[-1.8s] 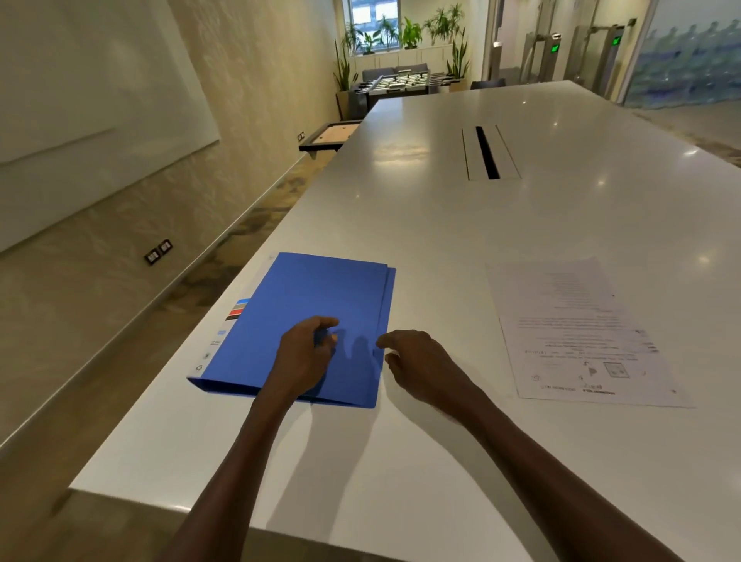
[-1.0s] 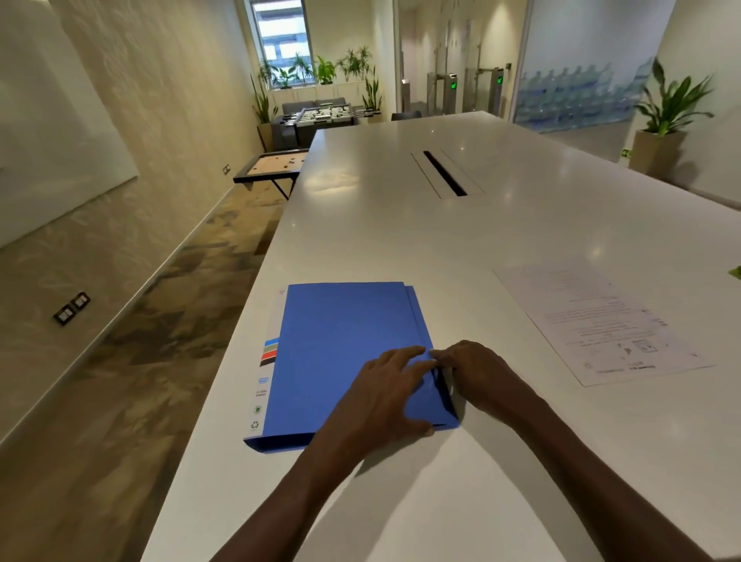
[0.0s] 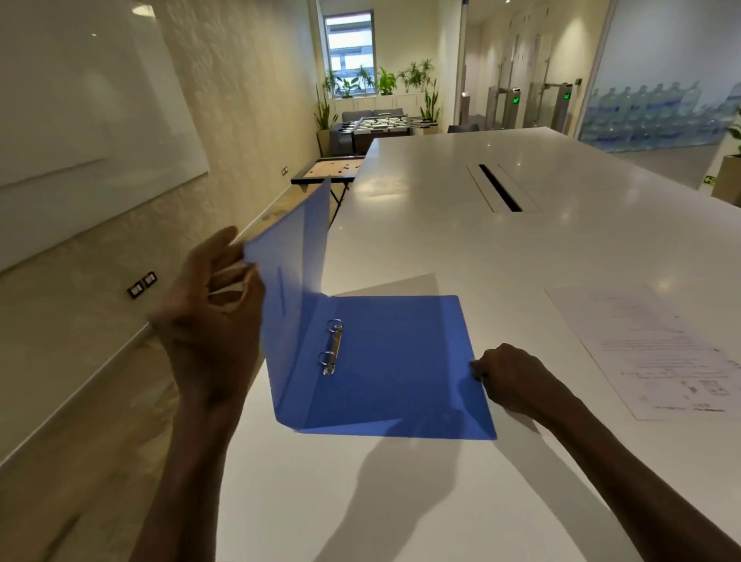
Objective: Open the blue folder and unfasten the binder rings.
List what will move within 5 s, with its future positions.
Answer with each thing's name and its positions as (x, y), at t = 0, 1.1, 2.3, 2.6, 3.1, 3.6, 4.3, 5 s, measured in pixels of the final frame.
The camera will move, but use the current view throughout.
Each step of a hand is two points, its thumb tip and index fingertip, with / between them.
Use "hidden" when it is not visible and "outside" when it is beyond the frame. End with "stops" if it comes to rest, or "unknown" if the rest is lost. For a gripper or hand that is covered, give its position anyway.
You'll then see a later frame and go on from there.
blue ring binder: (347, 353) (319, 369) (320, 355) (322, 358) (322, 361) (323, 361) (313, 356) (313, 356)
left hand: (249, 263)/(225, 231) (250, 390)/(164, 399) (320, 358)/(321, 360) (319, 356)/(320, 360) (319, 356)/(317, 358) (322, 360)/(316, 357) (374, 328)/(376, 308) (536, 335)/(539, 319)
right hand: (491, 372)/(486, 379) (441, 381)/(470, 376) (331, 348)/(330, 362) (328, 346)/(330, 367) (337, 350)/(337, 366) (343, 348)/(339, 356) (429, 326)/(423, 333) (635, 326)/(635, 320)

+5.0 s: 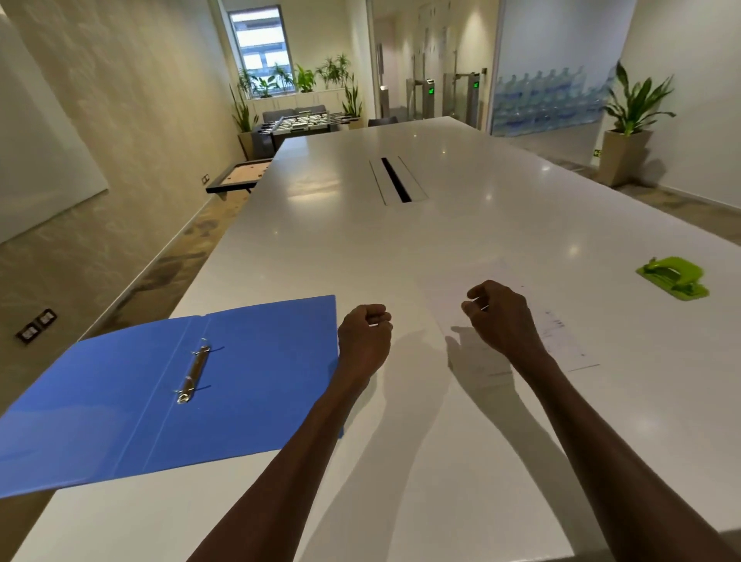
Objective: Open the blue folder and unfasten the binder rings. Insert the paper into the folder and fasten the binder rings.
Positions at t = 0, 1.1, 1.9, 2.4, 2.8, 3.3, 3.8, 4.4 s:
stack of printed paper sheets: (498, 322) (484, 332) (488, 307) (485, 202) (480, 232) (498, 228) (492, 239) (496, 228)
left hand: (383, 326)/(386, 309) (464, 333)/(452, 325) (469, 310)/(417, 291) (462, 219)/(450, 217) (461, 267)/(448, 260) (439, 243)/(440, 235) (433, 227)/(414, 201) (440, 232)/(430, 232)
right hand: (465, 303)/(469, 298) (498, 321)/(535, 310) (523, 285)/(530, 289) (540, 214)/(536, 202) (521, 262)/(519, 250) (546, 217)/(629, 168) (574, 210)/(574, 194) (564, 234)/(570, 218)

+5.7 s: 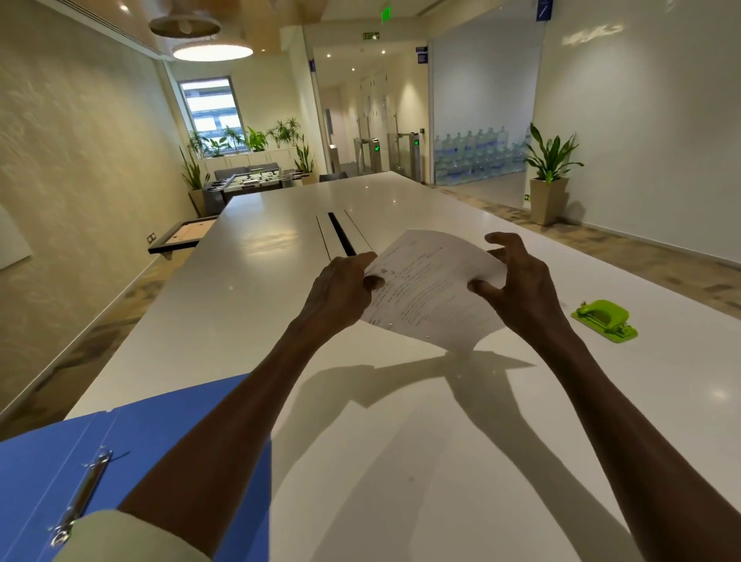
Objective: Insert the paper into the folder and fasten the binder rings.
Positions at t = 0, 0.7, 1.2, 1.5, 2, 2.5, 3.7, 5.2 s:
stack of printed paper sheets: (431, 290) (440, 280) (441, 294) (439, 292) (410, 308) (331, 348) (129, 462) (127, 475)
left hand: (371, 276)/(379, 267) (404, 275)/(373, 257) (416, 308)/(405, 296) (414, 322)/(403, 314) (388, 338)/(379, 320) (275, 344)/(288, 343) (97, 435)/(75, 451) (84, 448)/(61, 469)
right hand: (467, 285)/(491, 235) (473, 285)/(477, 271) (461, 305)/(470, 290) (459, 328)/(471, 313) (444, 316)/(453, 294) (372, 345)/(373, 321) (156, 437)/(179, 402) (156, 439)/(183, 410)

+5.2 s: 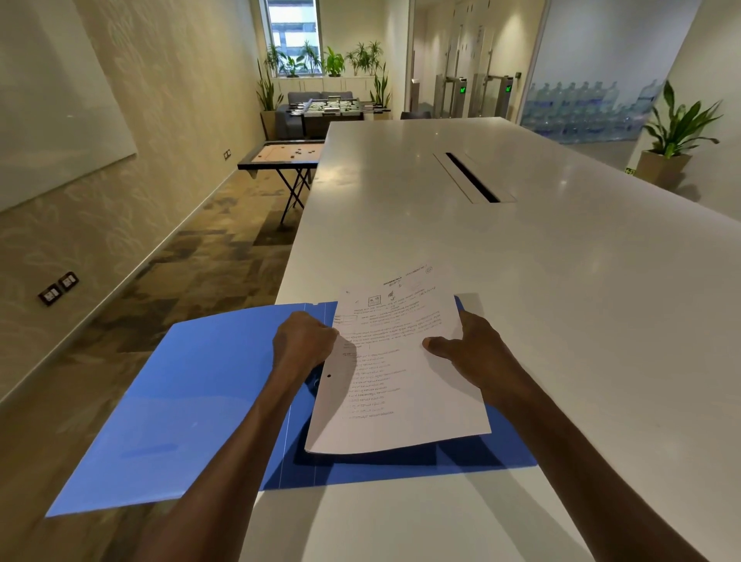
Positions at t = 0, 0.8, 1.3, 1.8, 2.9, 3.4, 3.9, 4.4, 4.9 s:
blue ring binder: (292, 403) (292, 403) (292, 403) (292, 403) (302, 407) (306, 410) (306, 411) (305, 411) (304, 394)
left hand: (325, 331)/(319, 344) (334, 370)/(327, 357) (339, 373)/(333, 379) (341, 369)/(332, 377) (311, 381)/(319, 383) (321, 376)/(323, 380) (324, 376)/(324, 382) (323, 377)/(325, 383) (363, 353)/(346, 331)
right hand: (426, 337)/(434, 317) (431, 346)/(441, 325) (434, 341)/(442, 318) (431, 348)/(438, 325) (348, 375)/(342, 382) (347, 380)/(343, 385) (342, 380)/(342, 384) (342, 379)/(342, 386) (388, 382)/(418, 353)

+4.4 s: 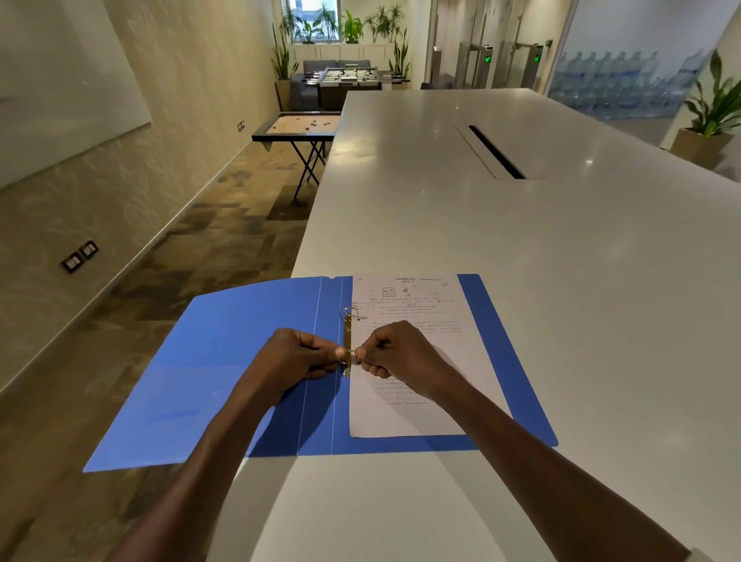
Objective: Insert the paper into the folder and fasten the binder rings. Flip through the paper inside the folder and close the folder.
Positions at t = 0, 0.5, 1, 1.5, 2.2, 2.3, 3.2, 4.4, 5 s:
left hand: (340, 350)/(342, 356) (383, 327)/(365, 305) (414, 374)/(395, 337) (404, 379)/(394, 341) (429, 379)/(429, 362) (451, 373)/(442, 357) (462, 386)/(440, 378) (449, 380)/(440, 367) (445, 366)/(429, 355)
right hand: (360, 352)/(360, 359) (406, 357)/(438, 330) (417, 382)/(487, 338) (414, 387)/(490, 334) (455, 345)/(474, 326) (469, 332)/(464, 337) (466, 337)/(463, 328) (468, 355)/(456, 334) (454, 362)/(460, 346)

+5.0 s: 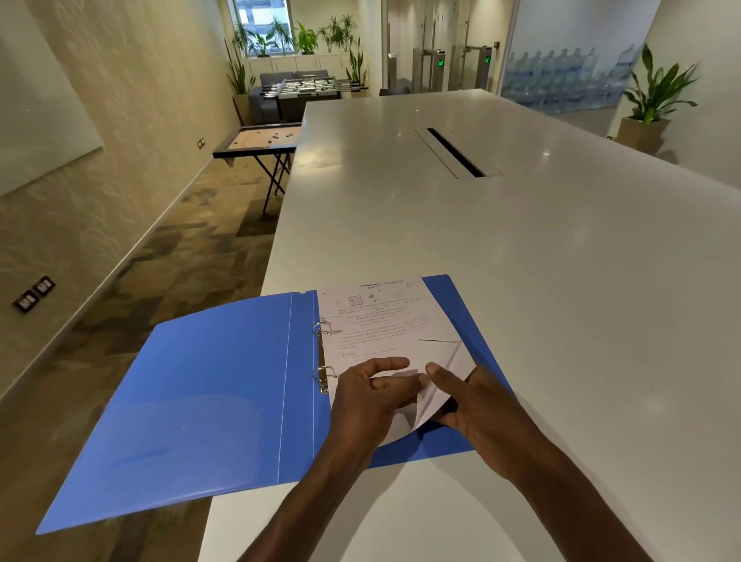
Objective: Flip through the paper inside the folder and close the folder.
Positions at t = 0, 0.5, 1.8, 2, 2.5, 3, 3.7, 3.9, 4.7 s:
stack of printed paper sheets: (391, 357) (394, 357) (359, 363) (351, 366) (344, 369) (344, 369) (362, 363) stops
left hand: (421, 372)/(405, 362) (427, 378)/(424, 363) (245, 394)/(228, 407) (202, 427)/(198, 439) (172, 461)/(114, 457) (429, 407)/(399, 366) (431, 401)/(409, 379) (417, 389)/(402, 368) (274, 368)/(263, 375)
right hand: (429, 367)/(434, 350) (434, 370)/(441, 355) (441, 367)/(449, 362) (436, 366)/(444, 353) (431, 362)/(437, 339) (455, 335)/(428, 328) (450, 344)/(425, 334) (450, 346)/(425, 334) (425, 368)/(423, 350)

